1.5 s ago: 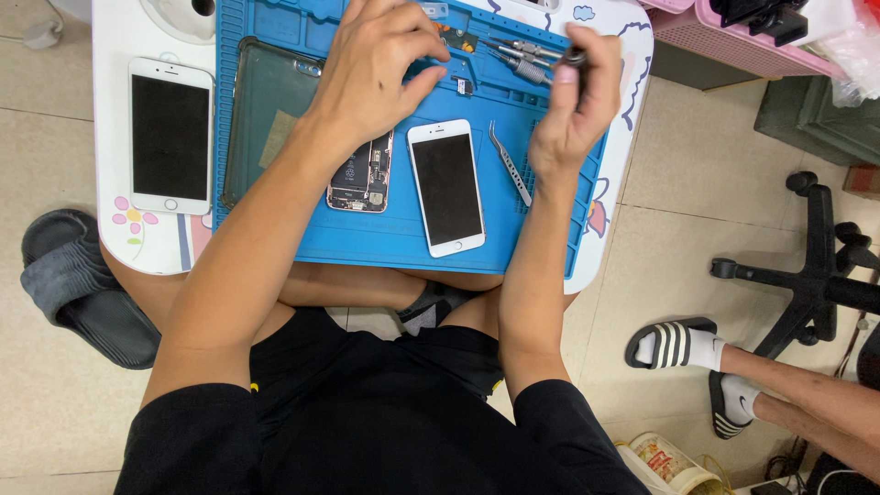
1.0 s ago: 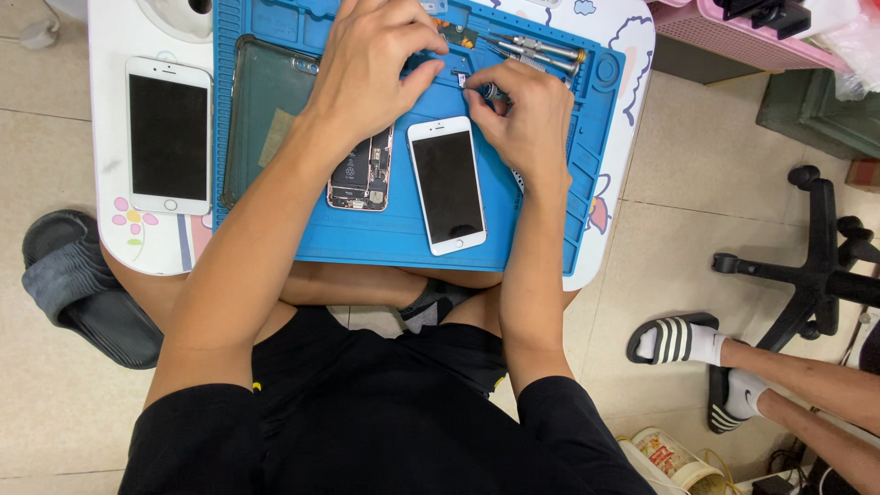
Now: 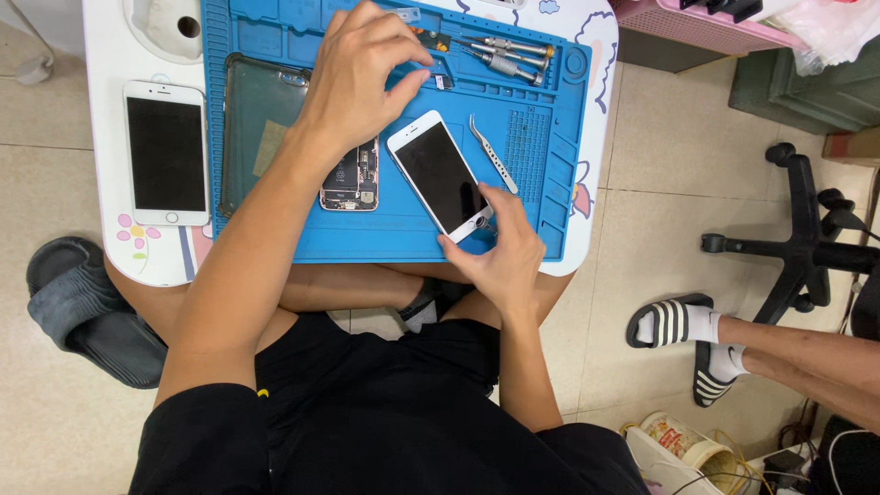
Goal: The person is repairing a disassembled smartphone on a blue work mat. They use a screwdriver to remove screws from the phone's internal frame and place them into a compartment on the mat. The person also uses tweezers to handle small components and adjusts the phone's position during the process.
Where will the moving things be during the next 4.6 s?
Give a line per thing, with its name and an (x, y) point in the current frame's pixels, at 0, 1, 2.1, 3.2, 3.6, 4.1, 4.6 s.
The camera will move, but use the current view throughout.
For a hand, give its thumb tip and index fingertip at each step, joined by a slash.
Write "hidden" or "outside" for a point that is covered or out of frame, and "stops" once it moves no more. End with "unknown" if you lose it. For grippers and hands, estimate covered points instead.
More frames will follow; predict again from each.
white smartphone with hinged-open screen: (440, 176) (471, 164) (436, 153) (425, 149) (424, 150) (424, 148) (405, 145)
dark precision screwdriver: (484, 220) (535, 167) (517, 181) (568, 173) (568, 168) (525, 191) (440, 167)
left hand: (429, 70)/(427, 65) (442, 165)/(459, 93) (394, 183)/(413, 82) (373, 180)/(380, 88) (372, 181)/(383, 98) stops
right hand: (444, 234)/(481, 187) (513, 208)/(513, 151) (471, 203)/(501, 155) (566, 166)/(552, 147) (558, 156)/(556, 137) (501, 170)/(502, 170) (416, 160)/(423, 152)

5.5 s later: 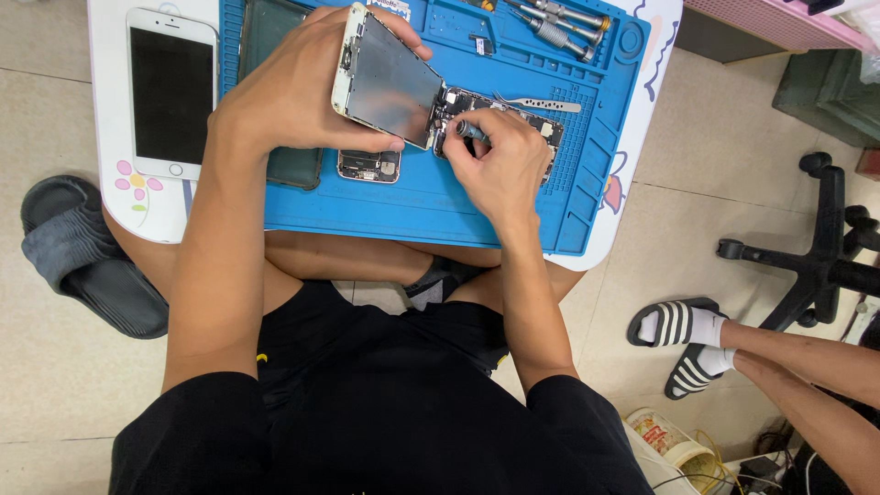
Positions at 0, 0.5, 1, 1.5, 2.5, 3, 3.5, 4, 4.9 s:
dark precision screwdriver: (470, 131) (456, 134) (450, 137) (446, 132) (485, 129) (469, 132) (489, 43) (532, 54) (470, 132)
right hand: (460, 126)/(452, 129) (445, 132)/(439, 116) (455, 137)/(446, 113) (466, 131)/(463, 121) (470, 121)/(464, 116) (458, 127)/(451, 119) (491, 57)/(484, 37) (530, 63)/(511, 42) (477, 138)/(457, 124)

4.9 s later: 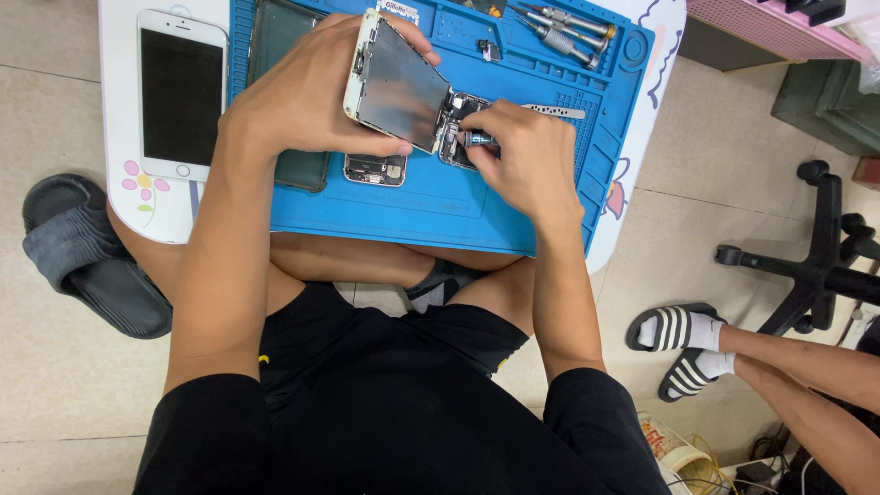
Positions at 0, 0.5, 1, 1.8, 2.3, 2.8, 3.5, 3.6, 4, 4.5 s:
dark precision screwdriver: (477, 138) (480, 141) (509, 91) (543, 85) (470, 145) (468, 136) (470, 114) (471, 112) stops
right hand: (484, 144)/(464, 130) (504, 141)/(478, 127) (523, 99)/(501, 83) (529, 70)/(525, 68) (440, 140)/(455, 138) (469, 140)/(466, 131) (455, 110)/(450, 104) (454, 111)/(449, 105) (455, 109)/(457, 109) (465, 114)/(460, 109)

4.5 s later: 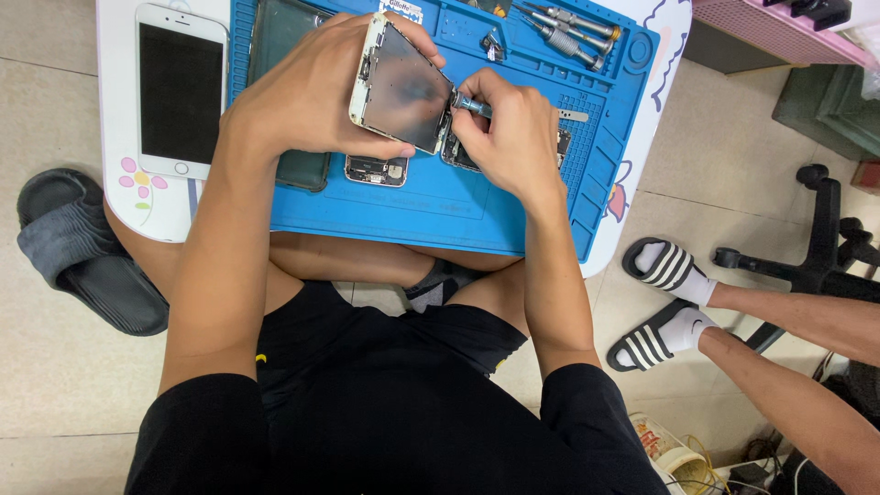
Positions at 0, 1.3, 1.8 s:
white smartphone with hinged-open screen: (437, 113) (474, 139) (468, 158)
dark precision screwdriver: (473, 106) (582, 176) (570, 190)
left hand: (410, 151)/(431, 64) (417, 174)/(434, 71) (411, 194)/(390, 67)
right hand: (468, 114)/(464, 109) (530, 192)/(573, 140) (522, 205)/(564, 160)

